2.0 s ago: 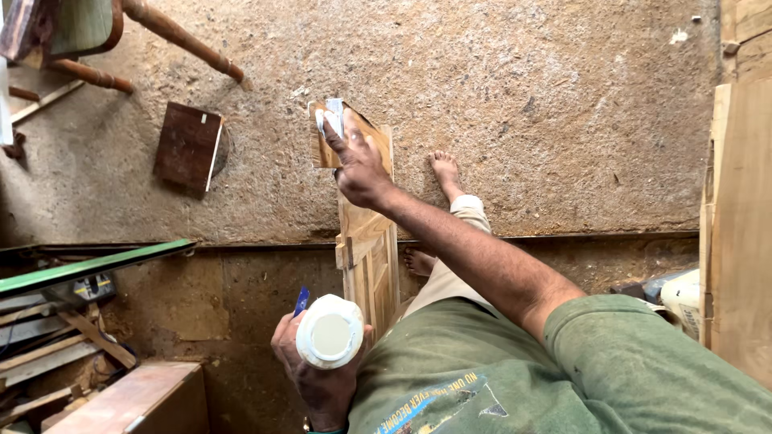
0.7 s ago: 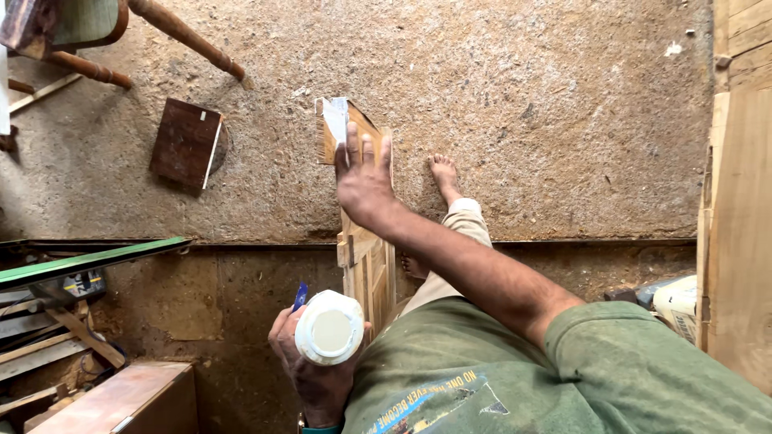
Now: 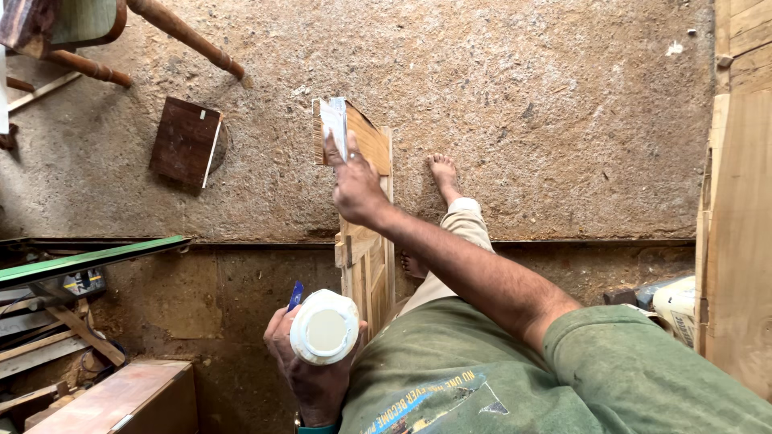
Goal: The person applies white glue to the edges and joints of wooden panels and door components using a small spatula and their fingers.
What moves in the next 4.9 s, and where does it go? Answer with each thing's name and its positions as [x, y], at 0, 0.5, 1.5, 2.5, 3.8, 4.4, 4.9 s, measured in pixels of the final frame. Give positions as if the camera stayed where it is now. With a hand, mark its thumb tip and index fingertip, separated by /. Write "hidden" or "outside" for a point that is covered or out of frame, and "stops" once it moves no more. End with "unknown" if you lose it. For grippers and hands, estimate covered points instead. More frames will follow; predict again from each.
right hand: [342, 178]/[329, 128] [345, 165]/[335, 118] [345, 157]/[334, 112] [354, 177]/[340, 142] [379, 182]/[351, 164] [347, 207]/[347, 158] [334, 211]/[333, 163]

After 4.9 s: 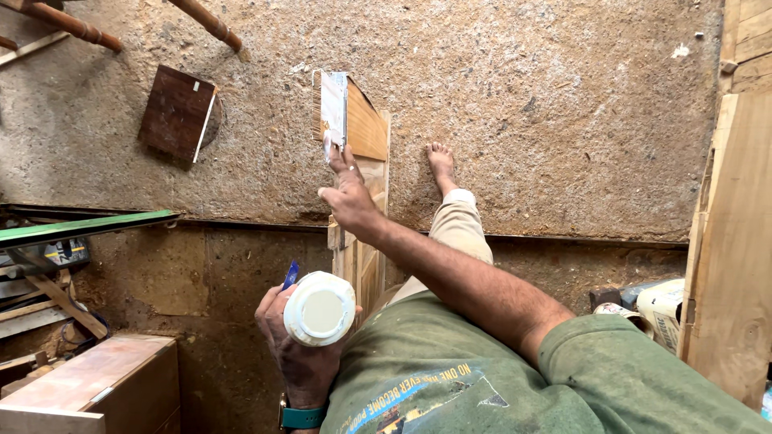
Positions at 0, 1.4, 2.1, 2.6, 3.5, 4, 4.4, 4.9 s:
right hand: [328, 192]/[330, 142] [341, 176]/[325, 140] [350, 148]/[333, 101] [352, 160]/[335, 110] [342, 180]/[342, 134] [374, 166]/[349, 135] [383, 155]/[347, 134] [387, 102]/[363, 70]

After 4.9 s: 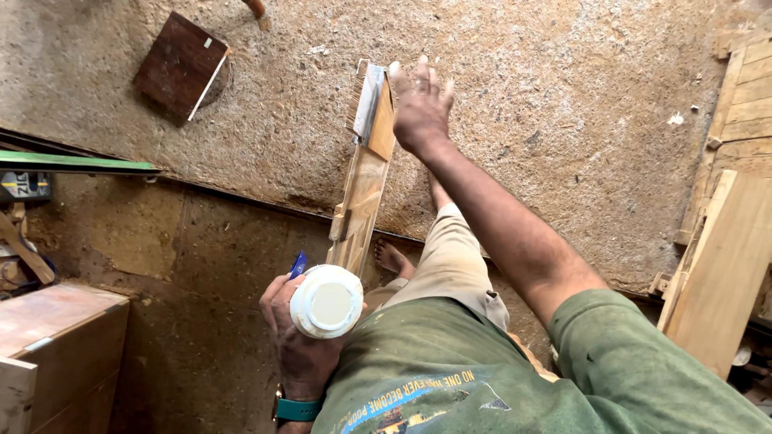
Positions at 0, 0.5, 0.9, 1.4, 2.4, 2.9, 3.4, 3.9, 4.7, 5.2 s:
white glue jar: [326, 301] [325, 301] [318, 307] [300, 309] [249, 330] [340, 295] [375, 282] [387, 282] [401, 280] [402, 280]
blue plastic lid: [298, 265] [292, 266] [275, 277] [253, 285] [198, 335] [299, 320] [340, 318] [354, 317] [368, 317] [370, 317]
left hand: [362, 308]/[303, 276] [362, 308]/[316, 278] [348, 308]/[281, 290] [329, 311]/[256, 297] [290, 307]/[202, 348] [362, 266]/[307, 313] [392, 255]/[348, 309] [405, 256]/[360, 310] [419, 254]/[376, 311] [420, 252]/[378, 314]
right hand: [414, 104]/[398, 67] [390, 180]/[378, 148] [408, 137]/[365, 118] [373, 145]/[362, 124] outside/[288, 62] [298, 54]/[316, 109] [384, 133]/[352, 141] [398, 85]/[353, 102] [346, 69]/[329, 121] [351, 44]/[341, 77]

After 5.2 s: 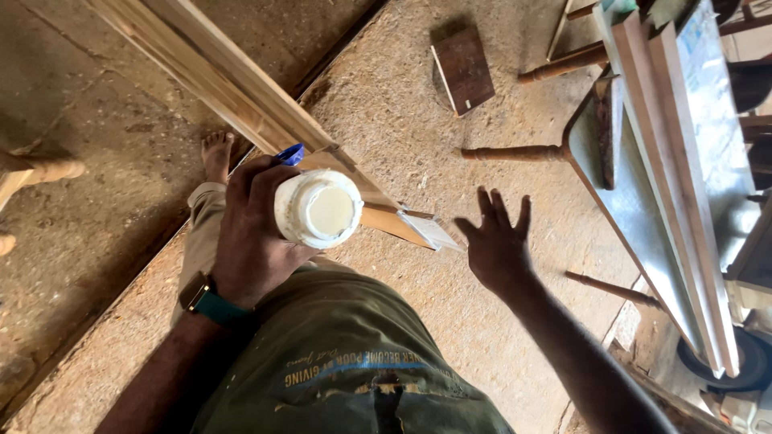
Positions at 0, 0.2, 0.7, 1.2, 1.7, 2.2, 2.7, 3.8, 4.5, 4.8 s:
white glue jar: [318, 210] [315, 206] [308, 209] [305, 208] [336, 212] [358, 217] [377, 225] [306, 188] [307, 177] [311, 131]
blue plastic lid: [289, 156] [285, 152] [279, 155] [275, 153] [322, 159] [344, 159] [346, 157] [244, 138] [251, 116] [280, 55]
left hand: [332, 236]/[299, 170] [327, 232]/[291, 165] [321, 234]/[285, 169] [320, 234]/[292, 175] [350, 240]/[328, 173] [369, 243]/[352, 177] [354, 217]/[373, 183] [301, 206]/[271, 152] [307, 192]/[287, 134] [316, 146]/[307, 73]
right hand: [476, 239]/[457, 220] [461, 248]/[446, 217] [427, 228]/[425, 211] [441, 245]/[438, 223] [397, 243]/[395, 194] [405, 257]/[397, 232] [431, 249]/[402, 230] [438, 248]/[428, 210] [426, 237]/[423, 210] [404, 267]/[420, 234]

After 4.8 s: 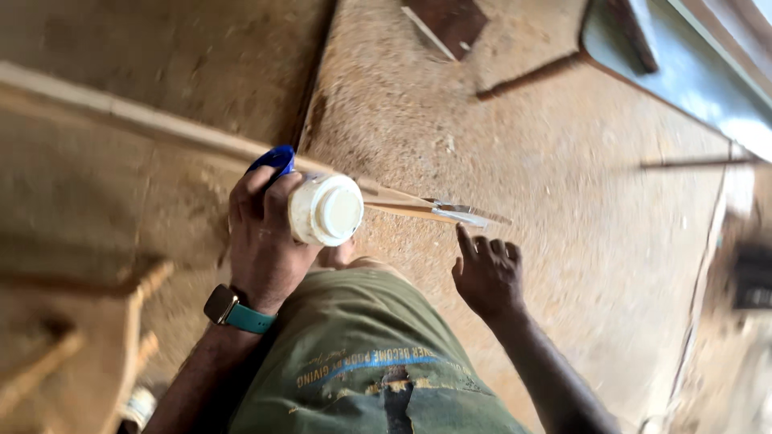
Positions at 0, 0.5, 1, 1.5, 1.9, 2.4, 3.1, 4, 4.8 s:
white glue jar: [326, 210] [236, 191] [222, 178] [232, 180] [234, 185] [240, 187] [412, 213] [515, 251] [501, 248]
blue plastic lid: [273, 163] [192, 129] [185, 108] [197, 110] [205, 116] [221, 121] [413, 150] [530, 206] [514, 203]
left hand: [335, 214]/[300, 171] [249, 205]/[212, 143] [235, 193]/[200, 127] [247, 199]/[212, 130] [243, 198]/[213, 133] [245, 211]/[226, 137] [402, 226]/[421, 172] [501, 277]/[538, 220] [488, 272]/[522, 217]
right hand: [459, 262]/[462, 227] [440, 246]/[451, 209] [428, 257]/[444, 223] [428, 238]/[446, 205] [421, 235]/[446, 205] [430, 244]/[453, 219] [466, 294]/[468, 264] [460, 259]/[465, 236] [443, 248]/[456, 216]

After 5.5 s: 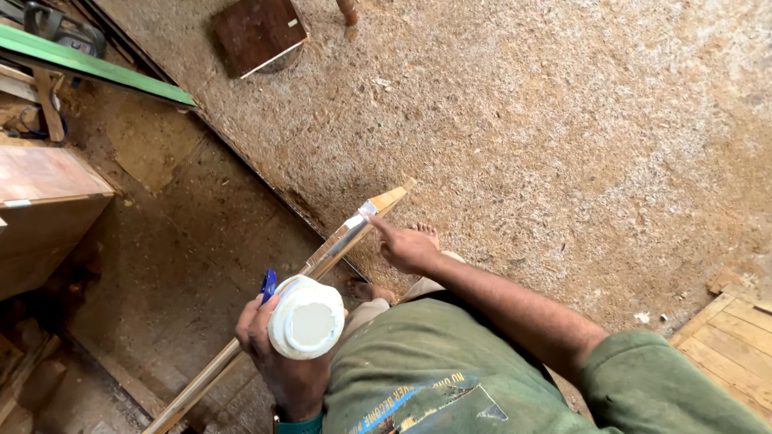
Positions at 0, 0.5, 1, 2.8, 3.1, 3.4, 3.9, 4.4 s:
white glue jar: [305, 318] [249, 338] [222, 372] hidden [192, 367] [141, 412] [137, 422] [146, 415]
blue plastic lid: [268, 286] [210, 314] [175, 357] hidden [163, 333] [114, 384] [117, 391] [128, 384]
left hand: [346, 318]/[271, 300] [302, 323]/[220, 326] [250, 362]/[185, 363] unknown
right hand: [384, 248]/[375, 220] [385, 250]/[379, 215] [322, 322]/[292, 295] [329, 365]/[336, 365] [304, 387]/[302, 406] [303, 332]/[311, 310] [309, 306]/[325, 275] [315, 311]/[320, 281]

